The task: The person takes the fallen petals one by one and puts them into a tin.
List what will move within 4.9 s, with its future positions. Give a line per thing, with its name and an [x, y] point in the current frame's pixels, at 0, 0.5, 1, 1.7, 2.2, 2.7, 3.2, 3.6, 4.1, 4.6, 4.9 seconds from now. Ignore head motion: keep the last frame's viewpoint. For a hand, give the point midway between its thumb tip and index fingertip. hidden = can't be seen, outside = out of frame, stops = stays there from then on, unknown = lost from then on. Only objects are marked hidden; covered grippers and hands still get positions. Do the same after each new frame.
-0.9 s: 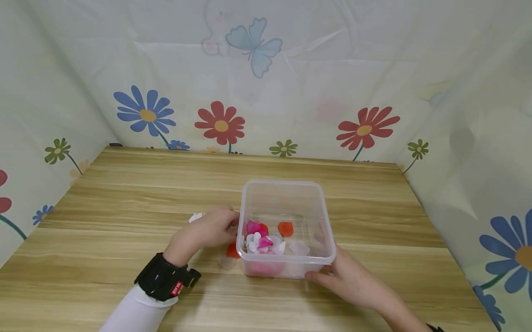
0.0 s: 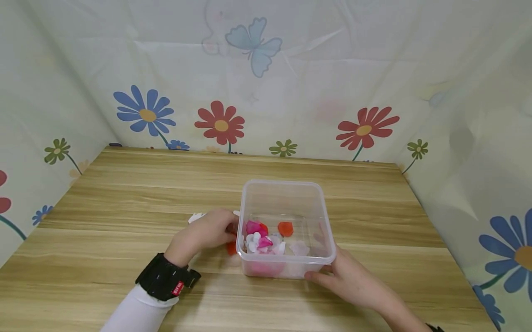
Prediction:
orange petal: [234, 229] [234, 221] [232, 204] [243, 197] [259, 208] [270, 220] stops
left hand: [244, 234] [238, 220] [237, 204] [247, 197] [264, 212] [254, 199] [236, 197] [225, 213] [222, 226] [221, 225] [221, 221]

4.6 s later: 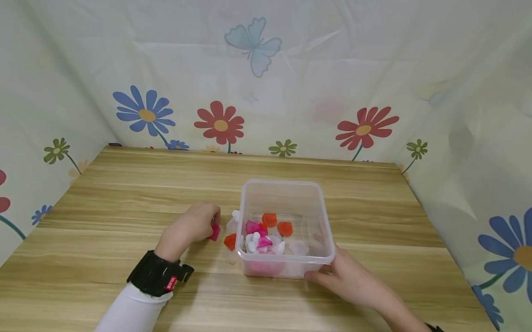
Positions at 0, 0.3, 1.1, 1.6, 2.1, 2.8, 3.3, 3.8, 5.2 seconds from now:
magenta petal: [214, 231] [214, 231] [219, 211] [234, 186] [256, 200] [252, 227] stops
left hand: [221, 225] [221, 221] [227, 208] [237, 188] [256, 202] [256, 202] [240, 197] [224, 205] [202, 215]

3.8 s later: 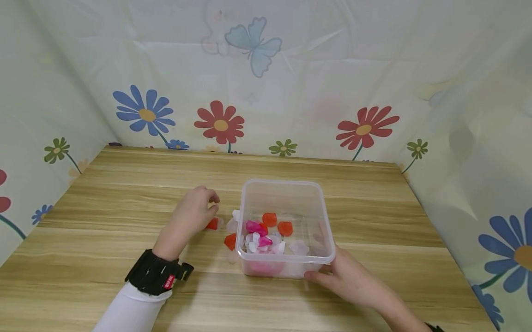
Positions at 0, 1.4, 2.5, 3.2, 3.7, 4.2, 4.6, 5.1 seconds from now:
white petal: hidden [199, 212] [227, 183] [260, 199] [254, 238] stops
left hand: [224, 205] [202, 215] [233, 186] [265, 206] [267, 211] [240, 190] [224, 197] [219, 207]

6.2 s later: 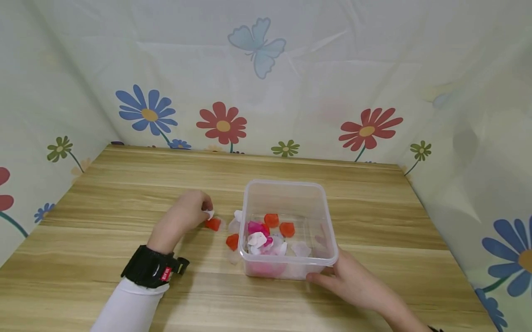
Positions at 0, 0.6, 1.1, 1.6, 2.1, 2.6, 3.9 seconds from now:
white petal: [209, 214] [215, 198] [234, 192] [258, 206] [262, 221] [257, 236] [257, 236]
left hand: [217, 212] [225, 199] [242, 195] [264, 210] [267, 216] [246, 196] [241, 238]

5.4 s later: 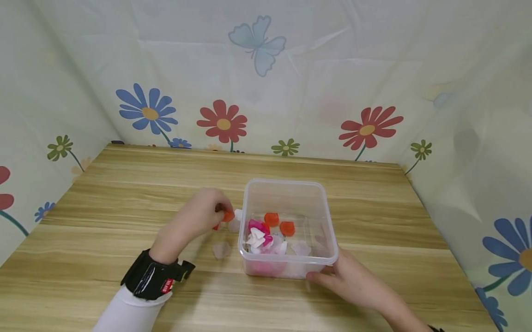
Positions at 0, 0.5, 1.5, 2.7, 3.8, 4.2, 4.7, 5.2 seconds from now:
orange petal: [228, 216] [239, 196] [292, 236] stops
translucent pale pink petal: [221, 250] [221, 250] [221, 250] [221, 250] [222, 249] [223, 241] [227, 213] [236, 198]
left hand: [234, 213] [244, 194] [263, 211] [229, 222] [230, 240] [228, 230] [235, 207] [245, 195]

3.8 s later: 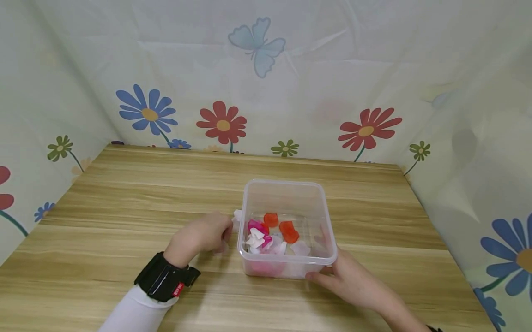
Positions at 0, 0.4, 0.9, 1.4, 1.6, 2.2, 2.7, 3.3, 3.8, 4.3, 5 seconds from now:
translucent pale pink petal: [221, 248] [223, 240] [227, 212] [239, 196] [250, 204] [253, 218] hidden hidden hidden hidden hidden
left hand: [229, 241] [228, 231] [234, 207] [244, 195] [254, 204] [264, 213] [249, 197] [235, 201] [226, 215] [221, 220] [218, 219]

